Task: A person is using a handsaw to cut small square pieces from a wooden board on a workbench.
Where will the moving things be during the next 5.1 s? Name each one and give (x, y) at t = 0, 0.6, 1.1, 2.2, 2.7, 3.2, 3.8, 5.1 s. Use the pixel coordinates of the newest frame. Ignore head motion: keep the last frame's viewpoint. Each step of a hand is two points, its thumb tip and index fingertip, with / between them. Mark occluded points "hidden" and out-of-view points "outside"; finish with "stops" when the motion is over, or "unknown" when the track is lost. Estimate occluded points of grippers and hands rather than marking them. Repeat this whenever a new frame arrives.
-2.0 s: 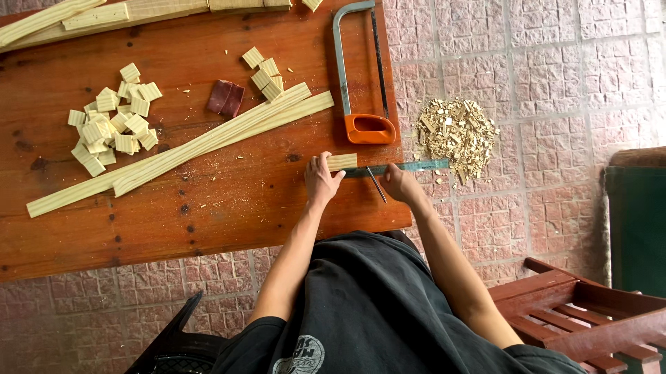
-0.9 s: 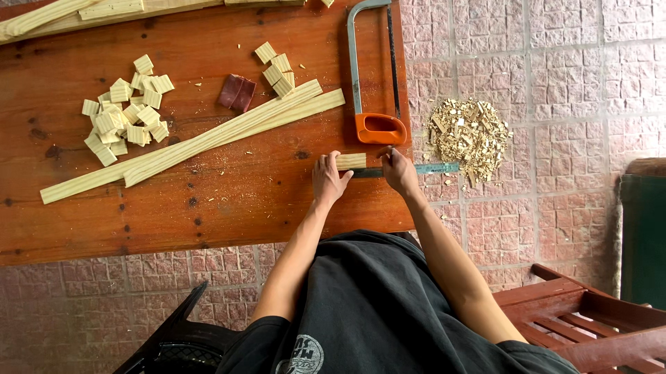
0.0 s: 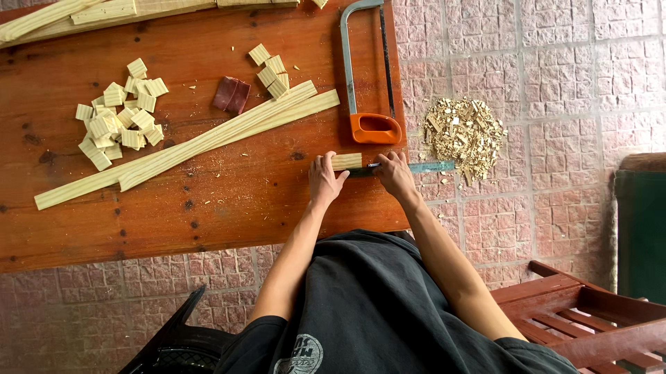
metal ruler: (401, 168) (401, 168) (400, 168) (400, 168) (400, 168) (400, 168) (395, 179) (340, 171)
dark pen: (377, 165) (376, 166) (373, 153) (366, 159) (365, 160) (365, 158) (381, 176) (369, 181)
right hand: (376, 173)/(376, 163) (376, 172)/(376, 163) (359, 159)/(361, 155) (352, 164)/(356, 161) (351, 164)/(356, 162) (352, 163)/(356, 160) (382, 180)/(383, 171) (370, 175)/(363, 155)

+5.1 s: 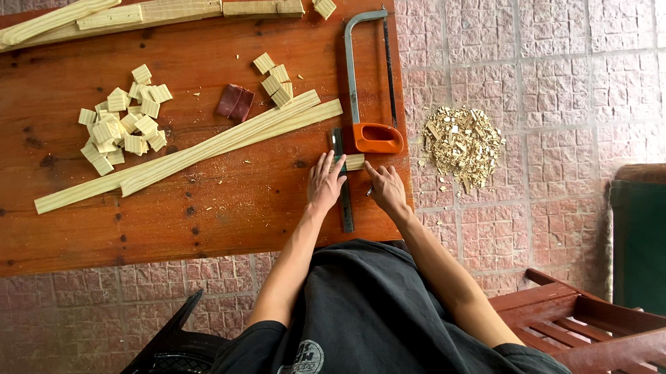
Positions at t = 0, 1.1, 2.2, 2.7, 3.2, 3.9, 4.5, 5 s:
dark pen: (371, 190) (367, 194) (376, 173) (363, 174) stops
right hand: (372, 184)/(366, 164) (363, 183)/(360, 170) (364, 162)/(365, 164) (351, 175)/(352, 171) stops

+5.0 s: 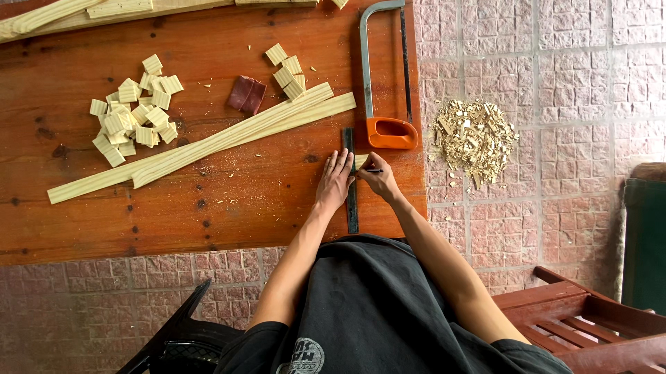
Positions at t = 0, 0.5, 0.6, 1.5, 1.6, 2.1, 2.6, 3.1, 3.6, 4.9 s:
hacksaw with orange handle: (388, 76) (388, 76) (388, 76) (388, 76) (388, 76) (388, 76) (388, 76) (388, 76) (391, 79) (464, 121)
metal ruler: (352, 181) (352, 181) (352, 181) (352, 181) (352, 181) (352, 181) (350, 187) (343, 205) stops
dark pen: (371, 170) (373, 170) (374, 170) (370, 159) (371, 161) (380, 173) (367, 189) (354, 205) stops
short wooden slat: (359, 161) (359, 161) (359, 161) (359, 161) (359, 161) (359, 161) (359, 161) (349, 163) (352, 164) (419, 131)
right hand: (361, 171)/(363, 170) (362, 172)/(364, 170) (362, 171)/(364, 169) (362, 158)/(364, 155) (360, 160)/(364, 156) (373, 174)/(372, 170) (358, 197)/(359, 180) (353, 211)/(352, 196) (391, 156)/(385, 137) (470, 134)/(467, 148)

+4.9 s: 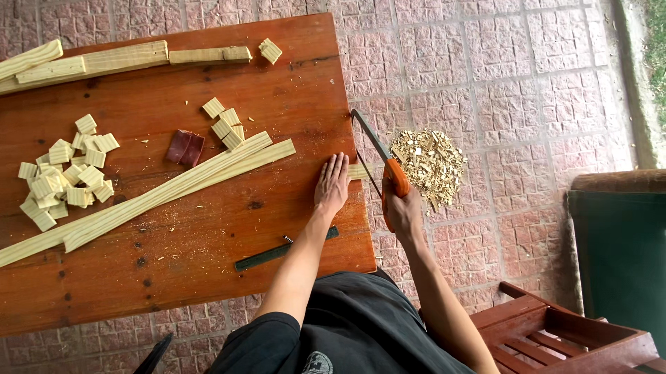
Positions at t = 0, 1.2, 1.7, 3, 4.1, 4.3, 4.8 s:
hacksaw with orange handle: (382, 166) (378, 151) (364, 137) (370, 145) (363, 136) (367, 142) (365, 135)
right hand: (386, 180)/(386, 192) (380, 158)/(379, 166) (362, 147)/(361, 151) (371, 146)/(373, 161) (362, 138)/(363, 144) stops

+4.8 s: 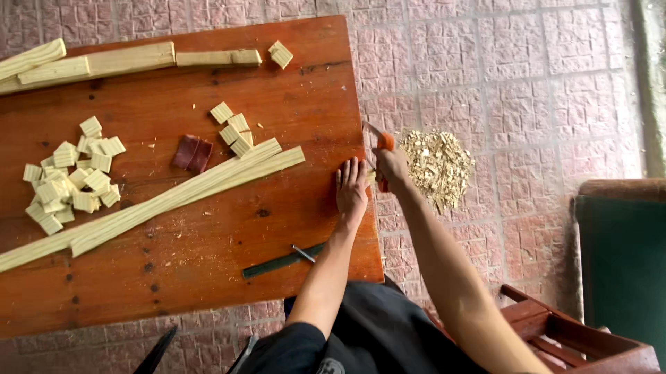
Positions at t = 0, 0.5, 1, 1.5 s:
hacksaw with orange handle: (379, 149) (388, 166) (376, 150) (390, 172)
right hand: (376, 149)/(378, 157) (390, 171)/(391, 179) (377, 159)/(378, 167) (388, 168)/(397, 175)

